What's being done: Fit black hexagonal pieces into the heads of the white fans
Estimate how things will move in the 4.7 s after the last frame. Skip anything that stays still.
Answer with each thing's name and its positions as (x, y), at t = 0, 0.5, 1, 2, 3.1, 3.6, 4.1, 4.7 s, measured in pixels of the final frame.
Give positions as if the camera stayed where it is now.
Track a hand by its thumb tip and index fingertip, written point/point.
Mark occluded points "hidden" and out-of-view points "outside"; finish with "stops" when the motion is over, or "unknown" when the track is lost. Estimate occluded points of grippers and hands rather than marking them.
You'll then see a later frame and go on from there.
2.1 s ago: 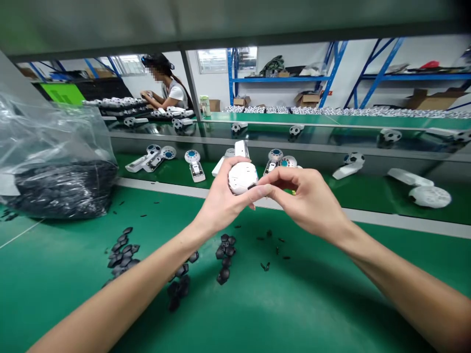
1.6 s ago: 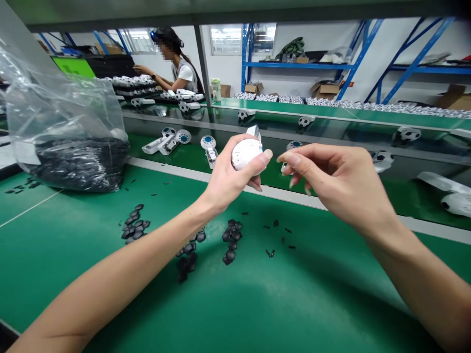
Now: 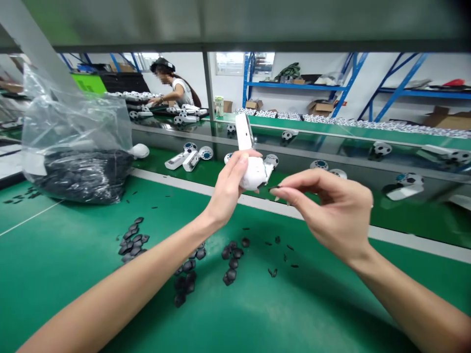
white fan with ball-shaped head: (249, 157) (256, 155) (248, 152) (235, 151) (272, 161) (277, 163) (267, 170) (252, 148)
black hexagonal piece: hidden hidden hidden (254, 229) (288, 185) (288, 189) hidden hidden
left hand: (252, 154)/(259, 160) (277, 176)/(273, 173) (271, 166)/(259, 168) (252, 155)/(247, 153) (289, 205)/(281, 169) (295, 202)/(282, 175) (288, 189)/(274, 183) (268, 173)/(259, 169)
right hand: (272, 187)/(277, 196) (265, 188)/(275, 194) (273, 182)/(270, 193) (263, 227)/(258, 240) (283, 194)/(291, 179) (284, 197)/(295, 186) (281, 199)/(283, 187) (246, 244)/(244, 243)

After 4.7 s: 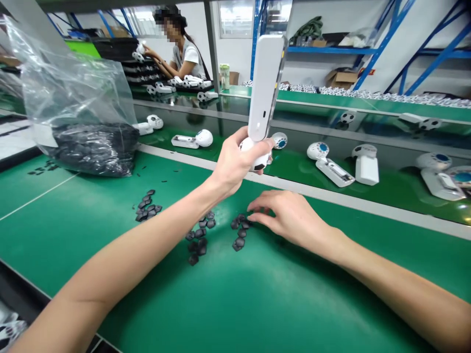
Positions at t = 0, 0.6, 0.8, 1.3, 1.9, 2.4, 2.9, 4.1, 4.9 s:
white fan with ball-shaped head: hidden hidden (236, 130) hidden hidden (343, 131) (397, 166) stops
white fan with ball-shaped head: (193, 140) (193, 140) (193, 140) (193, 140) (193, 140) (193, 140) (193, 140) (273, 166) (274, 171)
black hexagonal piece: hidden (245, 224) (245, 222) (258, 216) (354, 105) outside outside (309, 143) hidden
left hand: (278, 144)/(269, 140) (277, 147)/(266, 146) (283, 154)/(271, 149) (274, 140)/(261, 137) (270, 152)/(256, 145) (298, 138)/(292, 133) (267, 139)/(265, 123) (297, 110)/(284, 145) (291, 124)/(290, 148)
right hand: (251, 217)/(249, 215) (247, 226)/(248, 225) (245, 219)/(247, 219) (274, 221)/(265, 232) (347, 106)/(354, 106) outside unknown

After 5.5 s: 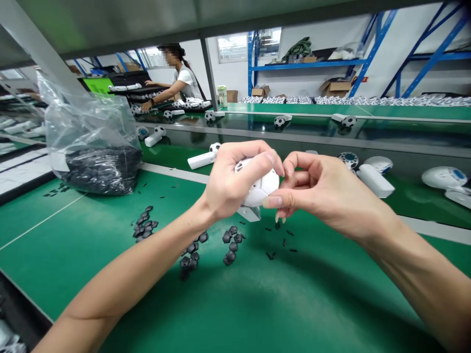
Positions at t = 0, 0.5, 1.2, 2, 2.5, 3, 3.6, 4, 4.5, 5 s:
white fan with ball-shaped head: (255, 191) (230, 168) (223, 171) (264, 209) (260, 213) (251, 194) (226, 166) (226, 170) (235, 166) (241, 180)
black hexagonal piece: hidden hidden (231, 234) (256, 183) hidden hidden hidden hidden hidden hidden
black hexagonal piece: hidden hidden hidden hidden hidden hidden (235, 227) (253, 175) (257, 163) (255, 177)
left hand: (280, 156)/(279, 180) (253, 127)/(248, 149) (231, 146)/(232, 155) (265, 160)/(263, 167) (267, 170)/(264, 179) (264, 145)/(258, 157) (237, 145)/(241, 151) (241, 144)/(236, 155) (238, 148)/(248, 158) (249, 171)/(258, 176)
right hand: (254, 207)/(291, 183) (238, 204)/(252, 209) (236, 232)/(239, 238) (257, 186)/(257, 184) (248, 191)/(276, 190) (253, 177)/(271, 175) (236, 230)/(236, 232) (248, 185)/(248, 180) (247, 174)/(260, 167) (244, 190)/(261, 185)

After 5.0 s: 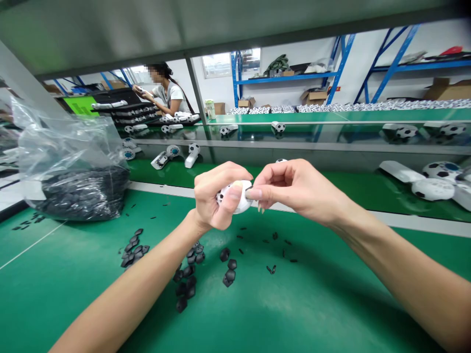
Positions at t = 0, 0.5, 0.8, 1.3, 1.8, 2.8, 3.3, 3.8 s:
white fan with ball-shaped head: (235, 196) (239, 200) (239, 201) (234, 209) (231, 208) (221, 183) (219, 185) (217, 186)
black hexagonal piece: (249, 193) (253, 197) (252, 202) hidden hidden (229, 175) (227, 177) (222, 181)
black hexagonal piece: (233, 265) (233, 265) (233, 265) (233, 265) (233, 265) (234, 270) (220, 264) (248, 181)
left hand: (243, 188)/(252, 191) (246, 193)/(259, 195) (247, 193)/(257, 193) (255, 208)/(258, 212) (250, 197)/(258, 218) (226, 152)/(224, 170) (225, 154)/(222, 174) (228, 159)/(217, 190)
right hand: (240, 209)/(255, 200) (247, 214)/(262, 202) (243, 218)/(260, 205) (247, 234)/(267, 208) (236, 232)/(265, 205) (233, 268)/(238, 268) (235, 267)/(229, 280) (252, 181)/(249, 186)

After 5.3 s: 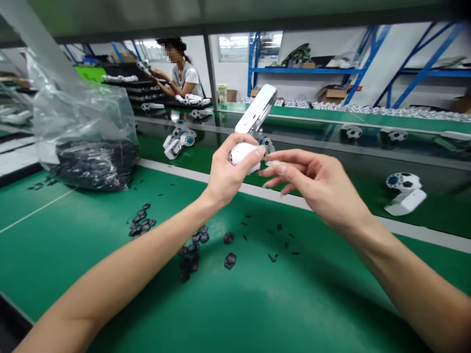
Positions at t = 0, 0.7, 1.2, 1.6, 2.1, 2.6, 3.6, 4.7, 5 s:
white fan with ball-shaped head: (250, 132) (238, 129) (237, 128) (244, 129) (264, 131) (281, 151) (282, 140) (347, 194) (347, 194)
white fan with ball-shaped head and blue center: hidden hidden hidden hidden (270, 146) (270, 146) (270, 146) (251, 150) (222, 145)
black hexagonal piece: (231, 258) (231, 258) (237, 246) (244, 218) (269, 165) (266, 174) hidden hidden hidden
left hand: (265, 151)/(256, 150) (258, 142)/(253, 134) (249, 132)/(251, 127) (252, 145)/(239, 120) (252, 139)/(244, 128) (267, 166)/(267, 143) (260, 130)/(255, 133) (262, 149)/(250, 131) (237, 130)/(222, 132)
right hand: (268, 163)/(263, 164) (230, 241)/(230, 242) (241, 246)/(239, 252) (250, 220)/(239, 225) (264, 166)/(272, 168) (257, 181)/(270, 184) (250, 160)/(263, 168) (252, 196)/(250, 199) (237, 240)/(238, 240)

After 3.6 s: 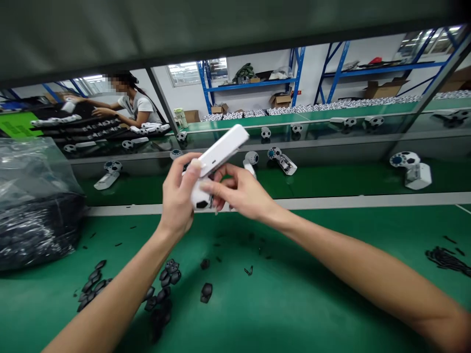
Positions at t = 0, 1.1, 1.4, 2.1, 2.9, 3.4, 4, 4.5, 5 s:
white fan with ball-shaped head: (213, 167) (276, 200) stops
white fan with ball-shaped head and blue center: (250, 164) (213, 169) (178, 174) (188, 197) (207, 206) (197, 203) (190, 193) (193, 196) (197, 199)
black hexagonal piece: (205, 264) (205, 264) (209, 267) (198, 217) (204, 199) hidden hidden hidden hidden
black hexagonal piece: hidden (206, 293) (206, 293) (206, 293) (206, 293) (206, 293) (211, 293) (212, 293) (191, 291)
left hand: (196, 160)/(200, 160) (223, 167)/(208, 152) (188, 158)/(176, 162) (175, 158)/(184, 172) (197, 177)/(204, 184) (205, 182)/(194, 178) (196, 175)/(188, 171) (197, 174)/(189, 175) (191, 170)/(189, 176)
right hand: (196, 188)/(215, 190) (217, 218)/(216, 220) (213, 268)/(215, 267) (202, 219)/(198, 225) (197, 202)/(213, 206) (202, 195)/(201, 200) (215, 291)/(214, 292) (212, 291)/(216, 292) (211, 291)/(200, 317)

